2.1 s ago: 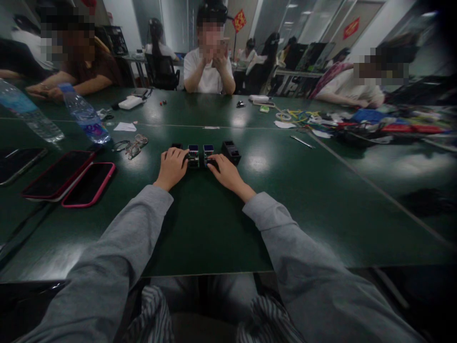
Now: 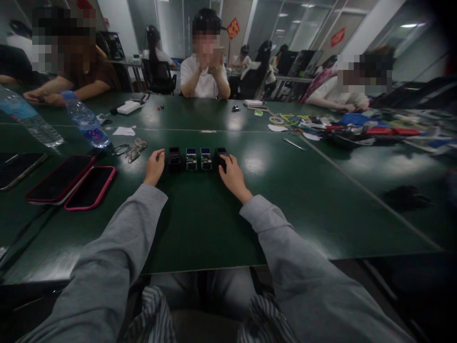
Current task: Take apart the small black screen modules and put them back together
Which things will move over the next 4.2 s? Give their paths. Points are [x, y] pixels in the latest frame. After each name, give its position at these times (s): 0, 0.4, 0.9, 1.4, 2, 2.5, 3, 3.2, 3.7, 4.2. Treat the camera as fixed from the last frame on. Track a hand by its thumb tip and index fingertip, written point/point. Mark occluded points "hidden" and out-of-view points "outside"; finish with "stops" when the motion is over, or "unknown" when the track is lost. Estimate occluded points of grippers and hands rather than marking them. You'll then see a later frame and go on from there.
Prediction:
black plastic module case: [221, 157] [220, 158] [224, 156] [222, 154] [224, 158] [275, 174] [358, 201] [360, 204] stops
right hand: [222, 166]/[221, 156] [220, 167]/[221, 156] [228, 158]/[230, 154] [230, 156]/[229, 155] [225, 165]/[230, 155] unknown

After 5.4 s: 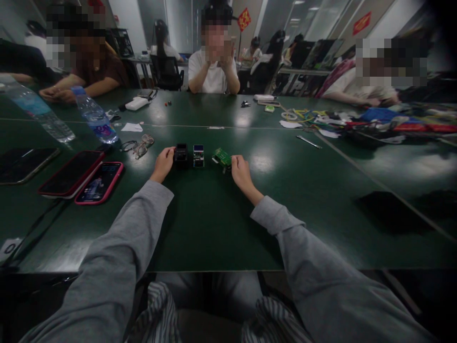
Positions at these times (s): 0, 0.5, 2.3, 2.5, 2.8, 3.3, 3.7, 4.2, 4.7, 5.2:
black plastic module case: [388, 210] [388, 210] [388, 210] [388, 210] [388, 210] [388, 213] [348, 202] [183, 188] stops
green circuit board with screen: [222, 158] [224, 159] hidden hidden hidden [395, 203] [350, 194] [182, 181] stops
right hand: [233, 155]/[229, 158] [225, 165]/[229, 156] unknown

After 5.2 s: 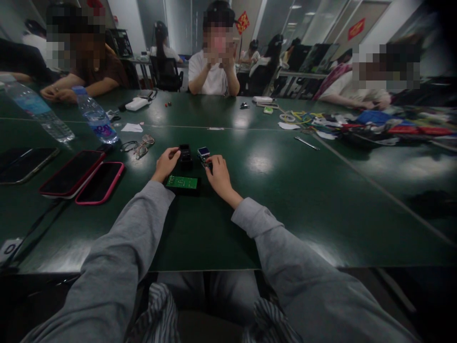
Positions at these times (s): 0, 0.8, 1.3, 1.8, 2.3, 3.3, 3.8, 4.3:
black plastic module case: [185, 155] [188, 157] [189, 158] [192, 160] [194, 163] hidden [401, 196] [393, 204]
green circuit board with screen: [205, 156] [208, 157] [209, 157] [295, 180] hidden [378, 204] [378, 204] hidden
left hand: [179, 152]/[180, 149] [187, 158]/[182, 145] [186, 159]/[184, 147] [187, 159]/[184, 148] [188, 161]/[185, 150] [186, 155]/[190, 152] stops
right hand: [210, 168]/[206, 162] [210, 168]/[214, 161] [211, 167]/[212, 158] [297, 188]/[298, 179] unknown

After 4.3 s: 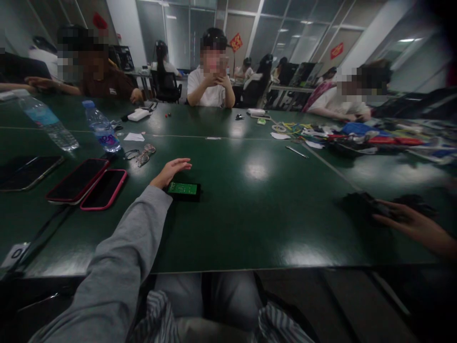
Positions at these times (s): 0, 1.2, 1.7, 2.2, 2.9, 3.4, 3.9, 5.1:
black plastic module case: [184, 193] [184, 193] [181, 193] [196, 181] [210, 170] [217, 167] stops
black plastic module case: [373, 208] [192, 169] [191, 166] [184, 162] stops
green circuit board with screen: [183, 189] [183, 189] [180, 189] [195, 177] [210, 166] [218, 163] [219, 162] hidden
left hand: [187, 164]/[189, 161] [188, 163]/[183, 154] [189, 164]/[181, 152] [180, 161]/[178, 151] [184, 167]/[193, 159] [180, 162]/[188, 163] stops
right hand: [375, 215]/[375, 203] [206, 176]/[201, 168] [188, 200]/[182, 186] [201, 188]/[195, 175] [214, 176]/[214, 162] [219, 172]/[223, 162] [220, 171]/[224, 162] [222, 173]/[221, 159]

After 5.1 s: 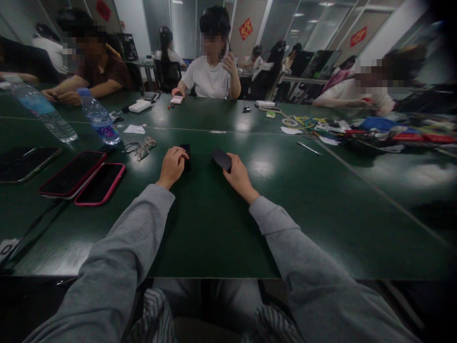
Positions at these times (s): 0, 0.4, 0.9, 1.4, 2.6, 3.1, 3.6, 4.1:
black plastic module case: [221, 159] [217, 158] [218, 156] [222, 155] [219, 157] [219, 157] [242, 150] [241, 151]
black plastic module case: [184, 156] [184, 156] [186, 155] [192, 156] [177, 144] [185, 155] [184, 150] [184, 150]
left hand: [182, 157]/[188, 159] [181, 156]/[188, 159] [197, 165]/[191, 152] [202, 167]/[196, 151] [184, 154]/[182, 139] [189, 165]/[191, 151] [192, 165]/[197, 159] [202, 164]/[203, 159]
right hand: [226, 169]/[226, 154] [216, 173]/[218, 155] [222, 168]/[221, 154] [224, 167]/[226, 154] [217, 170]/[223, 153] [218, 168]/[224, 152] [238, 160]/[247, 145] [228, 161]/[228, 152]

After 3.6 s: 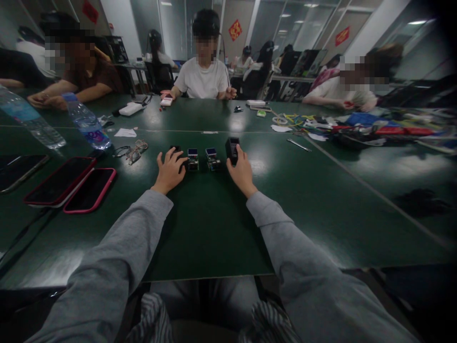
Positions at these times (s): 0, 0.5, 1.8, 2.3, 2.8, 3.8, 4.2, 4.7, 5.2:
left hand: [184, 167]/[189, 160] [193, 166]/[194, 160] [179, 160]/[183, 156] [192, 164]/[192, 159] [192, 166]/[192, 159] [176, 156]/[176, 151] [179, 157]/[177, 151] [195, 167]/[198, 158] [194, 168]/[199, 159]
right hand: [230, 160]/[238, 145] [219, 161]/[219, 152] [215, 168]/[209, 159] [226, 162]/[226, 153] [228, 165]/[225, 157] [219, 162]/[215, 160] [219, 162]/[216, 159] [215, 164]/[217, 152] [213, 169]/[209, 157]

